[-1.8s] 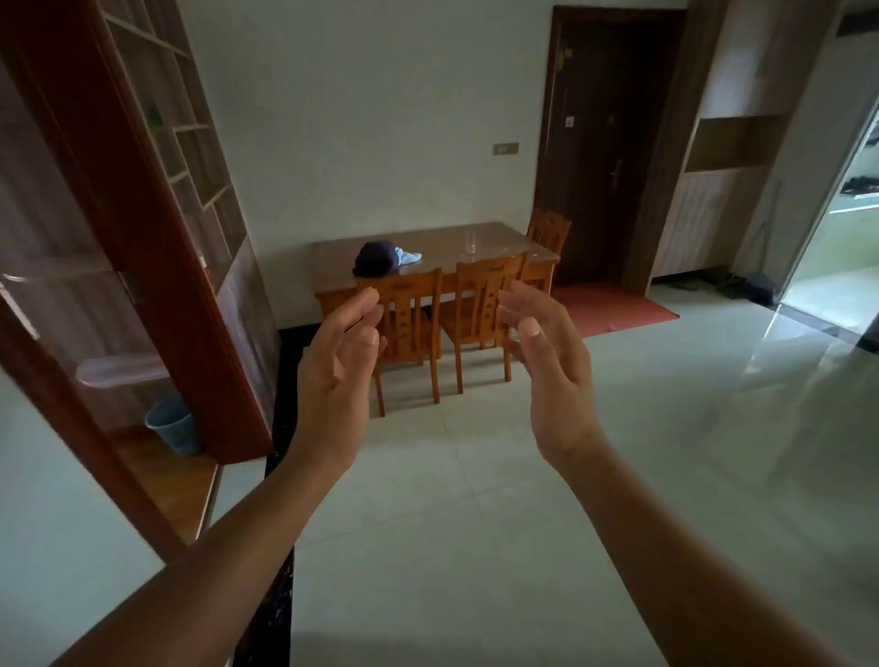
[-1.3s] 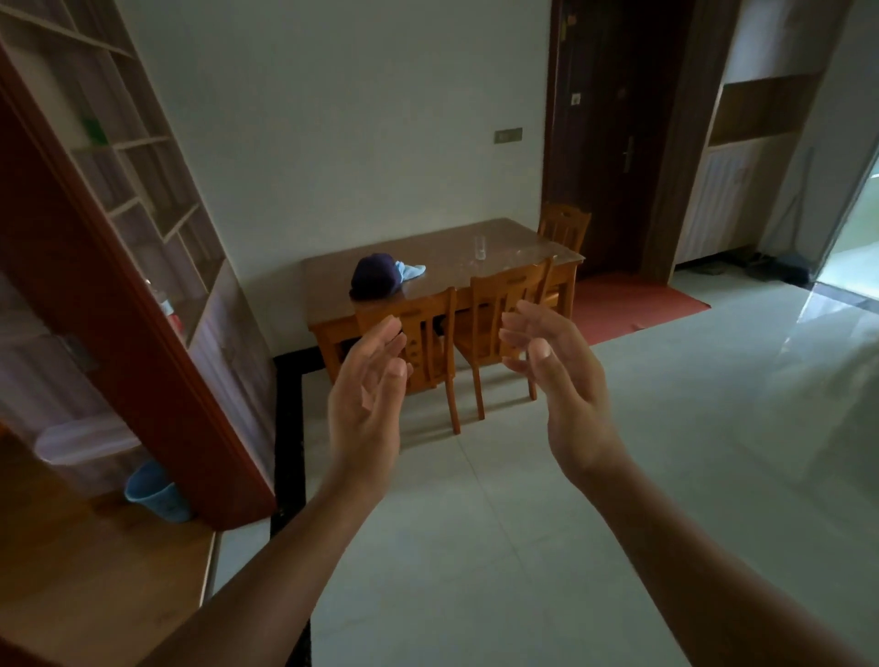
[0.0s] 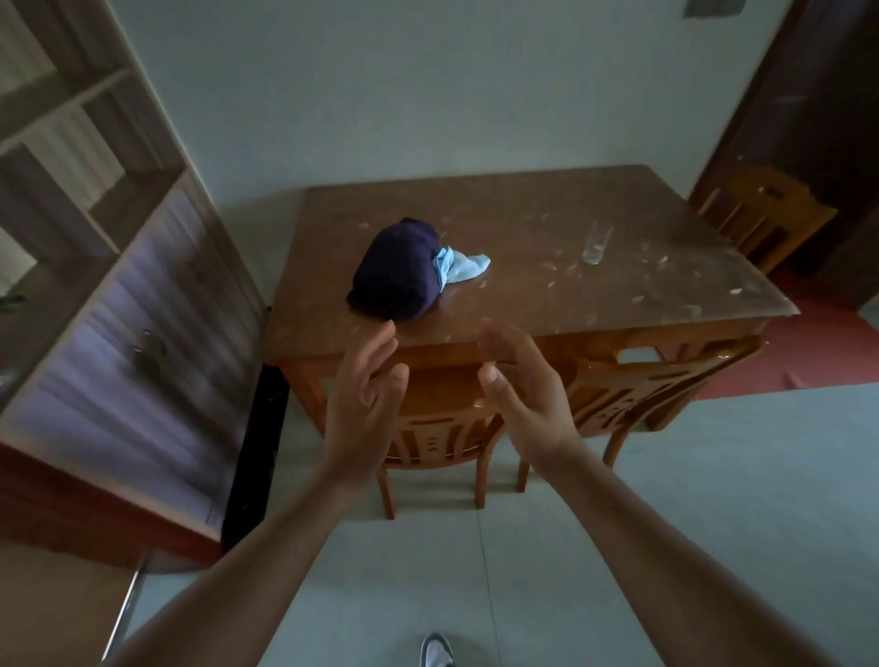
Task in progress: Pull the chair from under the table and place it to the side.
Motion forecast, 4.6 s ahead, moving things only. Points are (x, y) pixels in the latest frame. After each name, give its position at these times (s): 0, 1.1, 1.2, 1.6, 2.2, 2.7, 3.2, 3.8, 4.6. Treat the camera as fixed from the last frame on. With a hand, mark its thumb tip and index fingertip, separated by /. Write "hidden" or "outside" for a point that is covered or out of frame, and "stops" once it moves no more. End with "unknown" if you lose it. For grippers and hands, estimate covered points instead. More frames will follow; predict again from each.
wooden slat-back chair: (439, 419) (431, 427) (429, 426) (427, 422) (433, 466) (442, 492) (451, 585) outside outside
left hand: (403, 361)/(391, 323) (368, 417)/(373, 420) (361, 411)/(368, 414) (359, 382)/(367, 384) (355, 451)/(364, 451) (358, 441)/(368, 445) (347, 547)/(358, 540) outside outside
right hand: (481, 359)/(482, 321) (491, 401)/(488, 407) (486, 401)/(485, 403) (480, 382)/(479, 380) (495, 441)/(494, 441) (515, 428)/(510, 427) (542, 528)/(536, 517) outside outside

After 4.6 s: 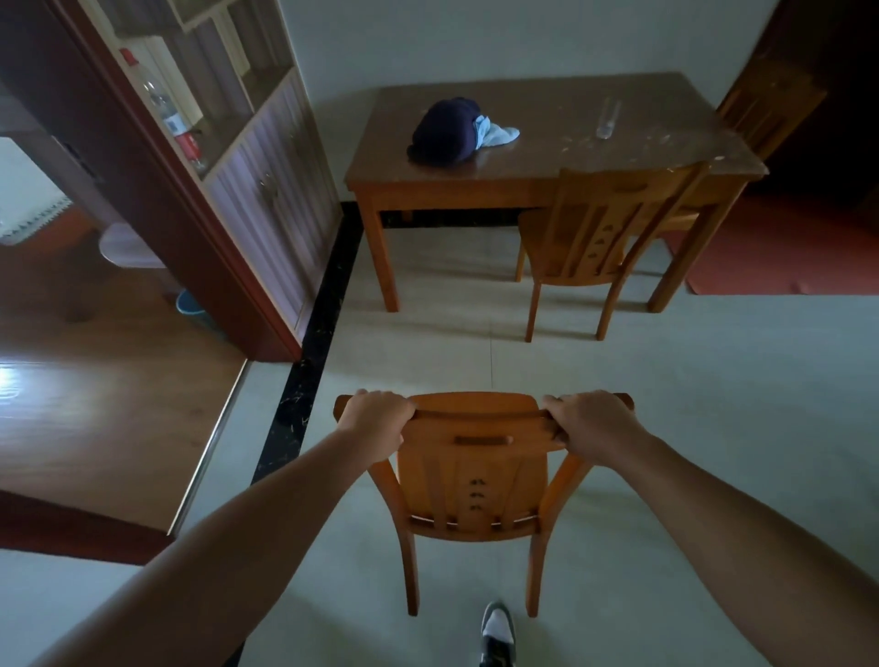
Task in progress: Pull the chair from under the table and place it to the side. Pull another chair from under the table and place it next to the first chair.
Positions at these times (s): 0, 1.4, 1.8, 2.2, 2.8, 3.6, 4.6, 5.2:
wooden slat-back chair: (474, 484) (491, 548) stops
left hand: (397, 422)/(404, 416) (485, 644)/(469, 557) (528, 637)/(505, 509) outside/(604, 535) outside (873, 149)/(836, 117) (604, 178)/(602, 164) (583, 186)/(593, 192)
right hand: (552, 428)/(549, 414) (587, 637)/(574, 567) outside/(695, 554) outside/(874, 603) unknown

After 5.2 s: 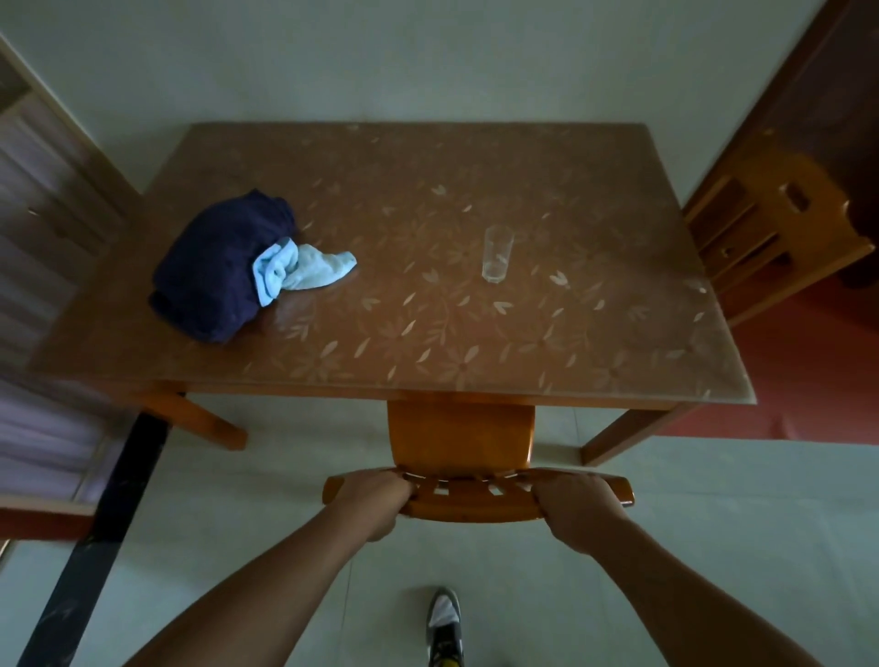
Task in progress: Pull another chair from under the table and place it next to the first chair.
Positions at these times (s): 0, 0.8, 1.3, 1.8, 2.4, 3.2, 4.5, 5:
wooden slat-back chair: (463, 468) (492, 537) (496, 526) (514, 569) outside outside outside outside
left hand: (385, 501)/(415, 492) outside/(466, 660) (427, 599)/(435, 607) (453, 603)/(465, 599) outside unknown
right hand: (549, 496)/(541, 498) outside/(604, 666) (618, 601)/(626, 608) (685, 603)/(684, 583) outside unknown

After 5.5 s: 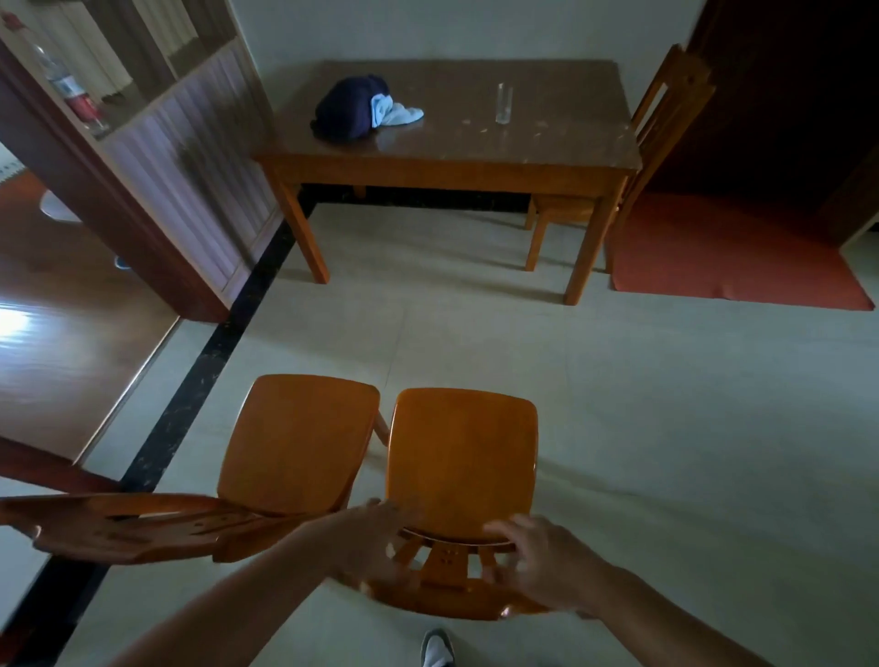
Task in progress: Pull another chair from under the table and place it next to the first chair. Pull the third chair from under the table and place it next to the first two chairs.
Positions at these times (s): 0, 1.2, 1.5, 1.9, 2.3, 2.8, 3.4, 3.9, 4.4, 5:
wooden slat-back chair: (632, 172) (632, 172) (632, 172) (632, 172) (632, 172) (632, 172) (632, 172) (618, 165) (617, 168) (643, 152)
left hand: (418, 578)/(429, 508) outside outside outside outside outside outside (697, 100)/(681, 99) (689, 103)/(679, 105) (699, 71)/(693, 74)
right hand: (474, 573)/(480, 522) outside outside outside outside outside outside (683, 69)/(672, 72) (674, 73)/(671, 79) (689, 50)/(676, 51)

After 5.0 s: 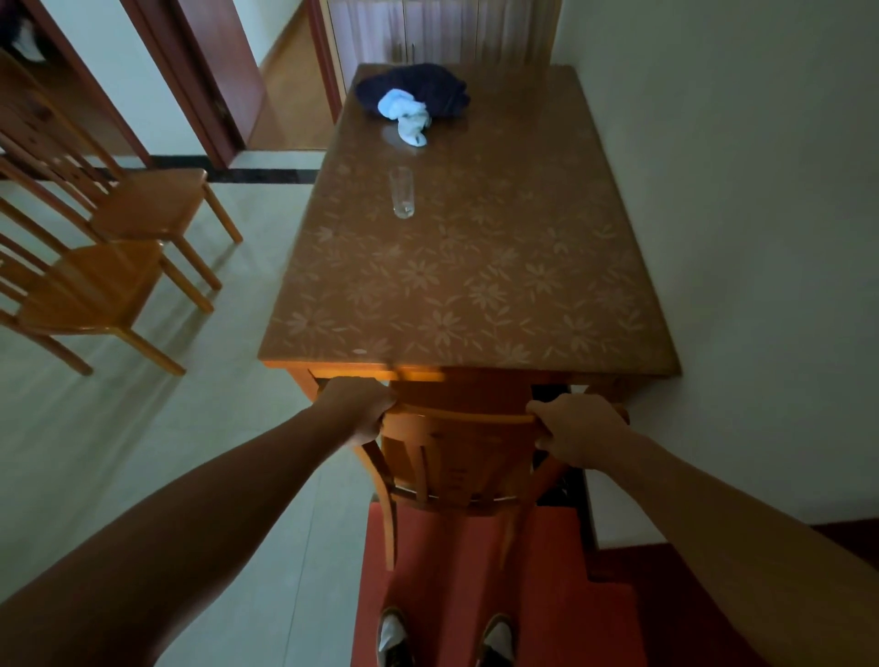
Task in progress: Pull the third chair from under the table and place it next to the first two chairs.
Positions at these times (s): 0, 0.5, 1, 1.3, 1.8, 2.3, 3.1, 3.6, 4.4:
wooden slat-back chair: (460, 461) (455, 525) (393, 576) (297, 608) (165, 581) (135, 470) (90, 395) (77, 404) (4, 411)
left hand: (377, 415)/(384, 410) (353, 466)/(364, 452) (170, 641)/(186, 599) outside outside outside outside outside outside
right hand: (529, 434)/(522, 406) (523, 506)/(522, 475) (390, 594)/(381, 543) (177, 647)/(180, 612) outside outside outside outside outside

